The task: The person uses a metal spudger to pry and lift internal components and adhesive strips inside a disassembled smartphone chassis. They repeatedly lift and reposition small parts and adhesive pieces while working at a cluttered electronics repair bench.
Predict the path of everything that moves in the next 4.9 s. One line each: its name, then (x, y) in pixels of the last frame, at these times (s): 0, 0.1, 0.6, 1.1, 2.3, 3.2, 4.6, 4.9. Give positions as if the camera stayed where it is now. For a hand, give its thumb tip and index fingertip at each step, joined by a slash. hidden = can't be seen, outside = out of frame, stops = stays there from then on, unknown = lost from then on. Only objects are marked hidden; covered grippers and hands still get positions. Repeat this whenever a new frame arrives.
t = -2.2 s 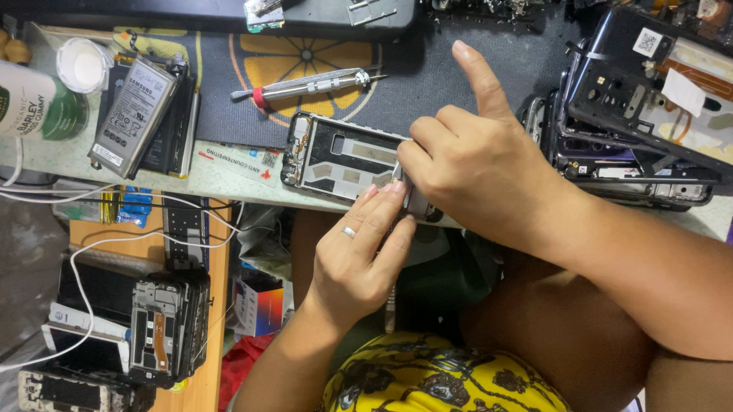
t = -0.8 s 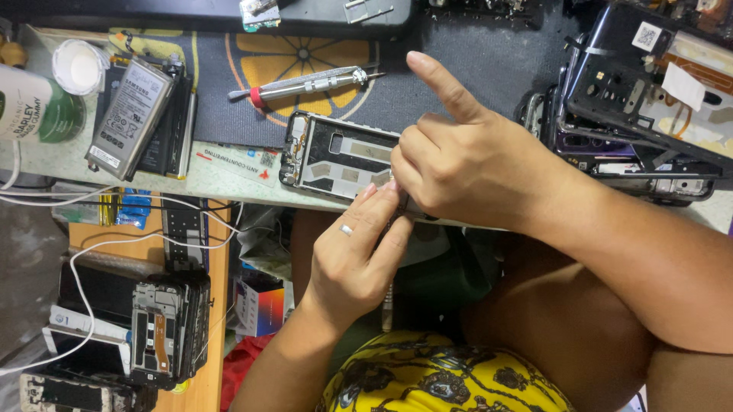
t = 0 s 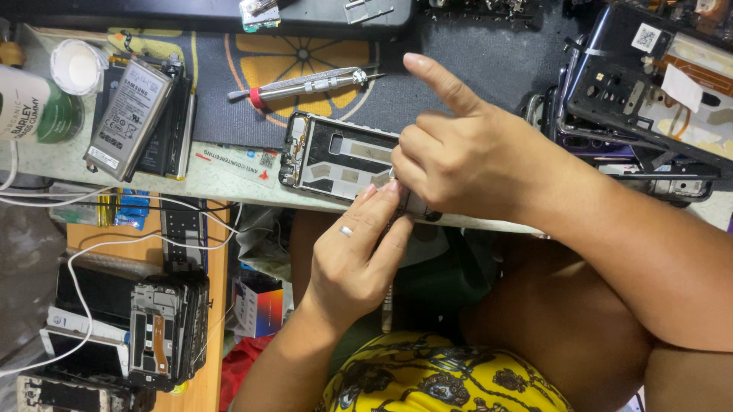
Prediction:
right hand: (421, 157)/(437, 161) (421, 154)/(433, 160) (418, 148)/(434, 159) (417, 151)/(426, 157) (417, 151)/(420, 152) (417, 155)/(414, 151) (419, 152)/(428, 157) (412, 158)/(422, 159)

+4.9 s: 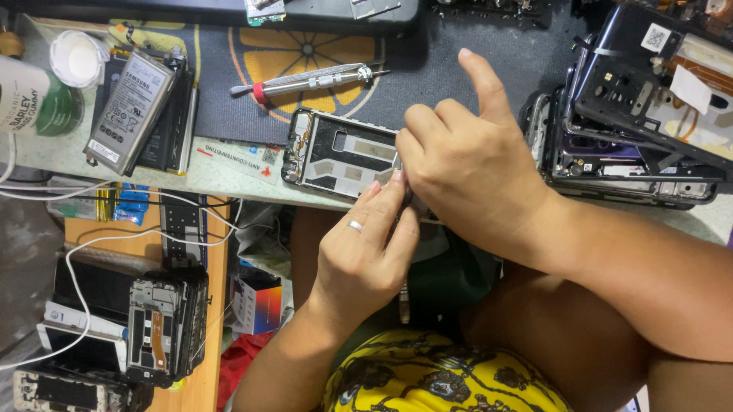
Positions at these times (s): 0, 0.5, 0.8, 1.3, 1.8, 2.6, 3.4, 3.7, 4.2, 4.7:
right hand: (416, 153)/(427, 154) (415, 159)/(421, 150) (422, 157)/(421, 145) (419, 153)/(419, 143) (415, 160)/(416, 148) (419, 152)/(423, 150) (415, 147)/(422, 136) (430, 131)/(432, 127) (428, 124)/(421, 105) (415, 150)/(418, 141)

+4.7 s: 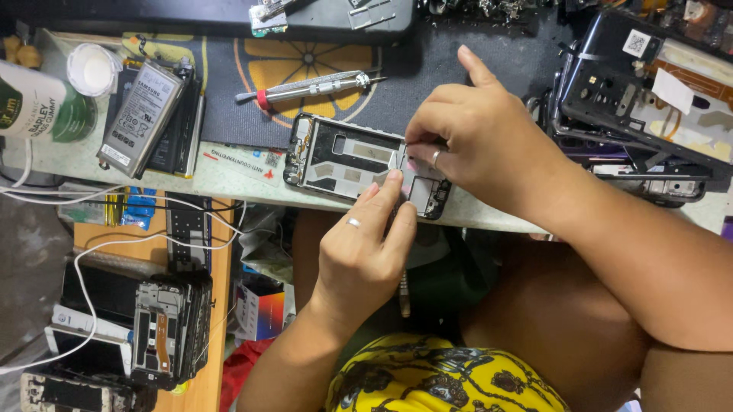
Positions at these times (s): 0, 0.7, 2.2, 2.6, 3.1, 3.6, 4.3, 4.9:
right hand: (416, 152)/(419, 143) (417, 148)/(420, 142) (418, 140)/(400, 105) (415, 135)/(408, 113) (417, 133)/(412, 106) (420, 141)/(412, 134) (421, 139)/(415, 133) (423, 133)/(413, 113)

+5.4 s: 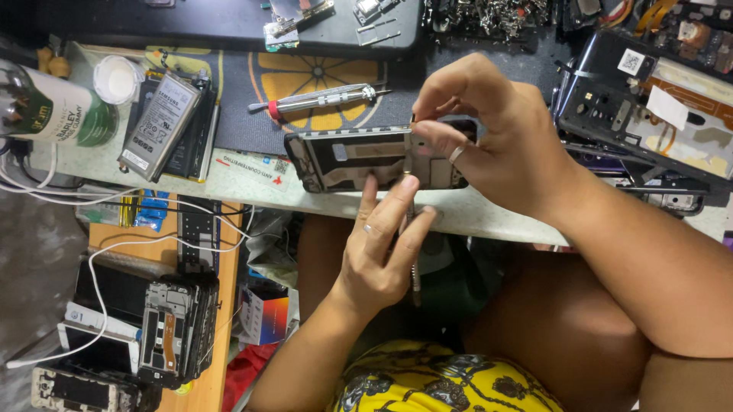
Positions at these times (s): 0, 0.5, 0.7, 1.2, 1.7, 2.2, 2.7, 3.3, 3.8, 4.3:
smartphone chassis frame: (378, 158) (372, 129) (374, 126) (382, 130) (383, 126) (384, 126) (377, 123) stops
metal spudger with ribbed handle: (409, 223) (390, 235) (357, 210) (318, 194) (331, 192) (332, 192) (323, 192) (339, 200) (365, 213) (381, 230)
small copper flex cable strip: (413, 119) (417, 118) (419, 116) (426, 125) (427, 132) (420, 135) (425, 119) stops
left hand: (416, 225)/(426, 206) (402, 226)/(415, 218) (369, 201)/(373, 202) (369, 160)/(333, 159) (380, 169)/(345, 168) (383, 168)/(343, 169) (370, 171)/(334, 167) (392, 167)/(359, 174) (405, 171)/(372, 187) (421, 168)/(383, 203)
right hand: (418, 129)/(431, 104) (424, 120)/(437, 113) (423, 123)/(442, 115) (428, 133)/(434, 101) (443, 120)/(437, 92) (441, 150)/(442, 116) (428, 128)/(434, 111) (442, 121)/(439, 114) stops

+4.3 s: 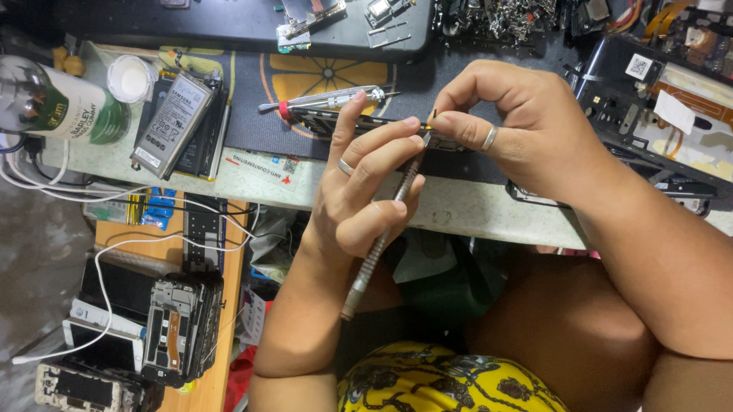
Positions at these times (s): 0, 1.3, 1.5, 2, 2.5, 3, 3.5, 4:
metal spudger with ribbed handle: (386, 229) (397, 232) (396, 235) (400, 238) (405, 240) (408, 242) (401, 240) (394, 233)
left hand: (425, 169)/(389, 201) (423, 173)/(405, 193) (426, 166)/(416, 183) (423, 162)/(418, 181) (422, 161)/(422, 183) (419, 162)/(425, 184) (429, 169)/(420, 184) (427, 170)/(416, 186)
right hand: (443, 125)/(443, 118) (444, 138)/(443, 117) (444, 139)/(445, 123) (439, 136)/(440, 129) (435, 130)/(441, 124) (434, 135)/(442, 127) (440, 131)/(442, 131) (466, 131)/(441, 127)

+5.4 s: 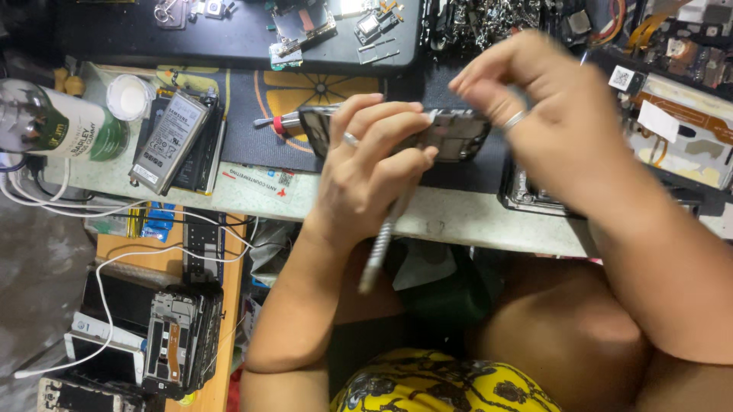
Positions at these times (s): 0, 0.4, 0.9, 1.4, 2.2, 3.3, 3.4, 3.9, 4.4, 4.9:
smartphone chassis frame: (410, 136) (428, 186) (418, 193) stops
metal spudger with ribbed handle: (396, 212) (414, 210) (311, 177) (398, 172) (396, 156) (389, 165) (393, 168) (395, 172) (416, 183) (408, 193)
small copper flex cable strip: hidden (433, 106) (435, 107) (424, 126) (423, 121) (419, 146) (418, 145) (418, 141) stops
left hand: (437, 155)/(423, 150) (434, 169)/(436, 154) (367, 136)/(378, 128) (416, 134)/(406, 132) (408, 130)/(403, 129) (412, 142)/(406, 140) (415, 141)/(408, 142) (414, 138)/(405, 138) (414, 143)/(403, 140) (415, 138)/(404, 133)
right hand: (472, 90)/(475, 81) (456, 117)/(449, 100) (442, 118)/(440, 119) (436, 135)/(431, 131) (441, 130)/(428, 127) (428, 147)/(426, 141) (426, 148)/(425, 144) (425, 146)/(427, 143) (427, 148)/(424, 144) (431, 144)/(426, 136)

